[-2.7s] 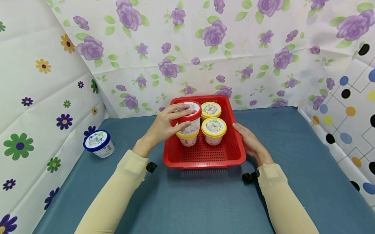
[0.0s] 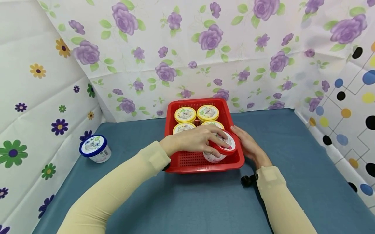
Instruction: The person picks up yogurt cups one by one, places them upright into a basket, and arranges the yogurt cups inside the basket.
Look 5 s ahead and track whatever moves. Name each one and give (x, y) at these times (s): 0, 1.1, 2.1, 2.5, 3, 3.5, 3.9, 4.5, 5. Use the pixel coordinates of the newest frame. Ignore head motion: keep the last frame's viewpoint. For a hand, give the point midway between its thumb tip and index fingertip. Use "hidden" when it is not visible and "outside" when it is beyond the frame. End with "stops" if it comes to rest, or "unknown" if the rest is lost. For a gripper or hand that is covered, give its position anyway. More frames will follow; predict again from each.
yogurt cup with red lid: (219, 147) (213, 154) (212, 154) (214, 153) (214, 152) (209, 152) (210, 153) (211, 153) (213, 153)
left hand: (221, 151) (217, 155) (214, 153) (212, 151) (206, 149) (204, 148) (205, 149) (205, 150) (208, 150)

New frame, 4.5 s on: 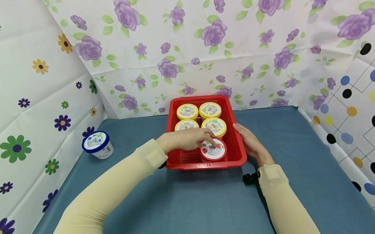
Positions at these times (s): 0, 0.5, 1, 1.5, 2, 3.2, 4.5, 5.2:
left hand: (207, 148) (211, 148) (210, 147) (213, 149) (214, 148) (211, 142) (185, 124) (151, 123)

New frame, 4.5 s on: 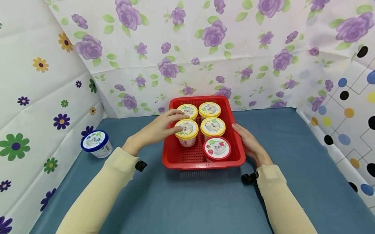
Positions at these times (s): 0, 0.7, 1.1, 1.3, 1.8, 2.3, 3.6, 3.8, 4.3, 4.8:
left hand: (184, 124) (150, 122) (139, 120) (134, 120) (123, 123) (112, 126) (100, 136) (101, 138) stops

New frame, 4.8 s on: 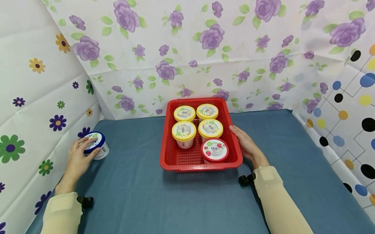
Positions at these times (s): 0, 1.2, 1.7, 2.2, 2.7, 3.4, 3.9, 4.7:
yogurt cup with blue lid: (96, 146) (95, 145) (96, 144) (102, 135) (110, 127) (132, 117) (143, 119) (163, 123)
left hand: (99, 142) (98, 142) (99, 140) (104, 133) (112, 126) (131, 120) (141, 119) (162, 125)

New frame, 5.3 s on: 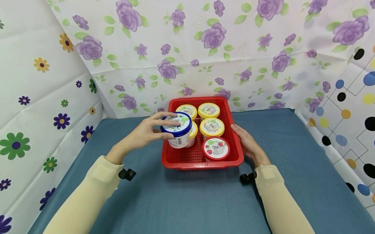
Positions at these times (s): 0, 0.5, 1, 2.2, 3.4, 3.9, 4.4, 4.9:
yogurt cup with blue lid: (178, 129) (181, 134) (183, 136) (186, 134) (188, 139) (188, 143) (189, 147) (189, 150)
left hand: (175, 130) (177, 135) (180, 137) (183, 136) (186, 137) (186, 142) (187, 147) (187, 150)

